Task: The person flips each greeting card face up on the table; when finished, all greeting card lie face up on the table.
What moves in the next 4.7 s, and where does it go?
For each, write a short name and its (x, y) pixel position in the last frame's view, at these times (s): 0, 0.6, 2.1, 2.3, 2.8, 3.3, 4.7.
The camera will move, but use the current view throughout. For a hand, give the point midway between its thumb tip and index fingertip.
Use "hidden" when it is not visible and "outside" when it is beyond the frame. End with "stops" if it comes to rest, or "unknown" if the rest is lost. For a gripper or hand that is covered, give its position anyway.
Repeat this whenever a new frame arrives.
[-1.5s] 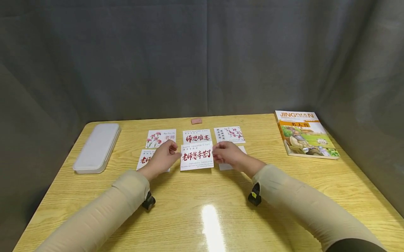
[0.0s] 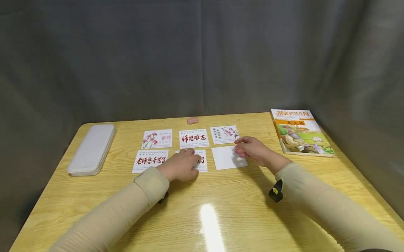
white greeting card with red text 桃李满天下 and blank back: (229, 157) (230, 157) (230, 141) (229, 141) (228, 141) (230, 140) (227, 142)
left hand: (201, 162) (230, 164) (214, 140) (212, 138) (212, 140) (212, 137) (210, 141)
right hand: (234, 144) (243, 146) (244, 136) (243, 136) (242, 136) (243, 137) (241, 139)

